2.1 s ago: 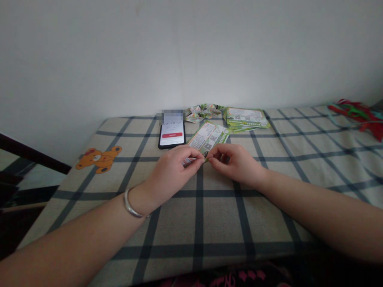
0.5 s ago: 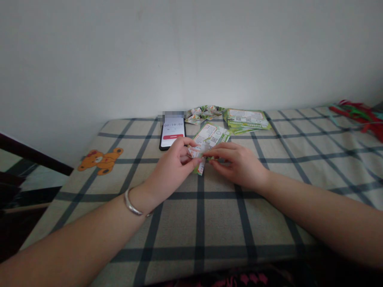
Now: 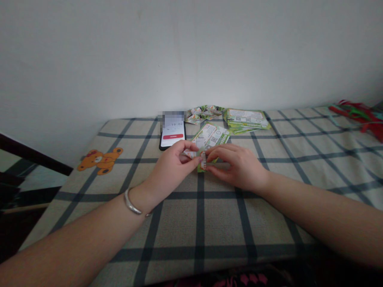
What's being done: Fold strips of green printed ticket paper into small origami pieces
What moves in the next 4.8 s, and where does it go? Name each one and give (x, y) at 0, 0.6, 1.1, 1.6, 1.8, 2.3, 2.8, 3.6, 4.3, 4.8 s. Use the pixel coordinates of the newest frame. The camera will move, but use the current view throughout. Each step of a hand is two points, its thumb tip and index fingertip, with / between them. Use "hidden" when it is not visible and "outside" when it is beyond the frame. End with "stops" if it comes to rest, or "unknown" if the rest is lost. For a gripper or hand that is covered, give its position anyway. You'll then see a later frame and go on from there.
partly folded green printed paper: (200, 159) (202, 156) (202, 158) (201, 159) (200, 161) (200, 161) (198, 167) (200, 166) (206, 166) (202, 165)
left hand: (202, 159)/(197, 151) (198, 159)/(204, 147) (200, 158)/(200, 158) (200, 160)/(202, 162) (201, 159)/(202, 159) (204, 160)/(205, 158) (203, 161)/(205, 161) (205, 161)/(205, 163) (204, 165)/(204, 166) (200, 162)/(205, 166)
right hand: (208, 169)/(208, 164) (217, 163)/(211, 159) (215, 159)/(210, 159) (209, 162)/(209, 165) (209, 162)/(209, 163) (211, 161)/(208, 160) (212, 165)/(206, 163) stops

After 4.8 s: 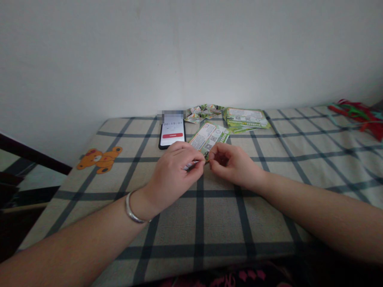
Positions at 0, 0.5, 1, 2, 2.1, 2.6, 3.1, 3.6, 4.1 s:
left hand: (200, 161)/(204, 165) (198, 159)/(202, 163) (198, 159)/(202, 161) (197, 160)/(204, 161) (198, 158)/(205, 158) (194, 150)/(198, 143) (199, 156)/(201, 147) (207, 165)/(205, 146) (205, 164)/(205, 147)
right hand: (212, 166)/(211, 165) (212, 165)/(210, 163) (213, 166)/(210, 164) (213, 166)/(211, 165) (213, 164)/(213, 162) (212, 153)/(215, 149) (208, 158)/(208, 151) (208, 160)/(204, 147) (211, 157)/(204, 148)

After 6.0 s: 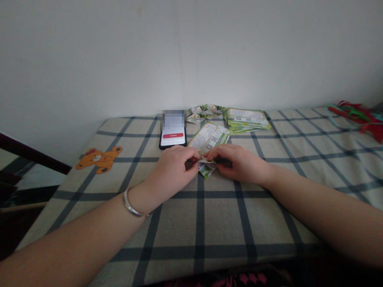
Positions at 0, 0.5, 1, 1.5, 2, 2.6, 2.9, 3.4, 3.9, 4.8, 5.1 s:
left hand: (198, 164)/(200, 162) (196, 165)/(199, 165) (195, 166)/(199, 165) (195, 165)/(197, 166) (193, 166)/(196, 168) (197, 171)/(200, 166) (198, 171)/(200, 168) (198, 169)/(200, 168) (198, 165)/(199, 159) (197, 156)/(196, 158) (200, 160)/(199, 159)
right hand: (219, 166)/(207, 161) (217, 167)/(205, 167) (217, 169)/(202, 171) (213, 175)/(203, 176) (214, 176)/(205, 178) (215, 177)/(206, 177) (216, 172)/(207, 170) (217, 170)/(209, 171) (219, 163)/(214, 161) (211, 166)/(205, 159) (212, 168)/(204, 162)

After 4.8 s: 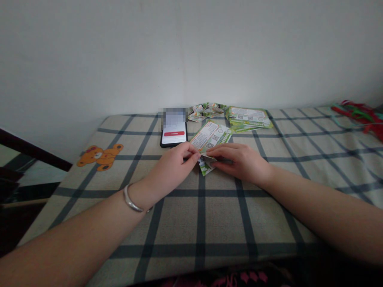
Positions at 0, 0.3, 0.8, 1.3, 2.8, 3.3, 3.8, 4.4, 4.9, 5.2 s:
left hand: (199, 155)/(198, 157) (202, 158)/(201, 158) (202, 163)/(203, 162) (201, 163)/(203, 165) (202, 173)/(206, 168) (198, 176)/(200, 171) (195, 171)/(200, 170) (203, 169)/(197, 168) (199, 168)/(195, 169) (202, 169)/(195, 169)
right hand: (213, 164)/(207, 158) (214, 166)/(206, 160) (217, 169)/(206, 166) (221, 172)/(208, 173) unknown

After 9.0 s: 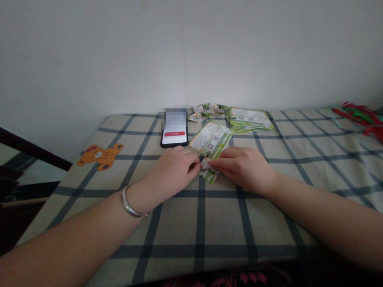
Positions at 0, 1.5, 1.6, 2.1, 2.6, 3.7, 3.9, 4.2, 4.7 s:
left hand: (200, 165)/(194, 170) (203, 168)/(204, 168) (203, 167)/(204, 167) (201, 168)/(203, 168) (201, 169)/(201, 168) (194, 171)/(196, 172) (192, 171)/(197, 171) (187, 171)/(198, 172) (190, 172)/(197, 172)
right hand: (216, 167)/(211, 166) (215, 165)/(210, 166) (215, 167)/(210, 167) (215, 171)/(210, 168) (214, 170)/(211, 171) (220, 171)/(219, 174) (221, 171)/(218, 174) (222, 173)/(218, 175) (225, 168)/(222, 168)

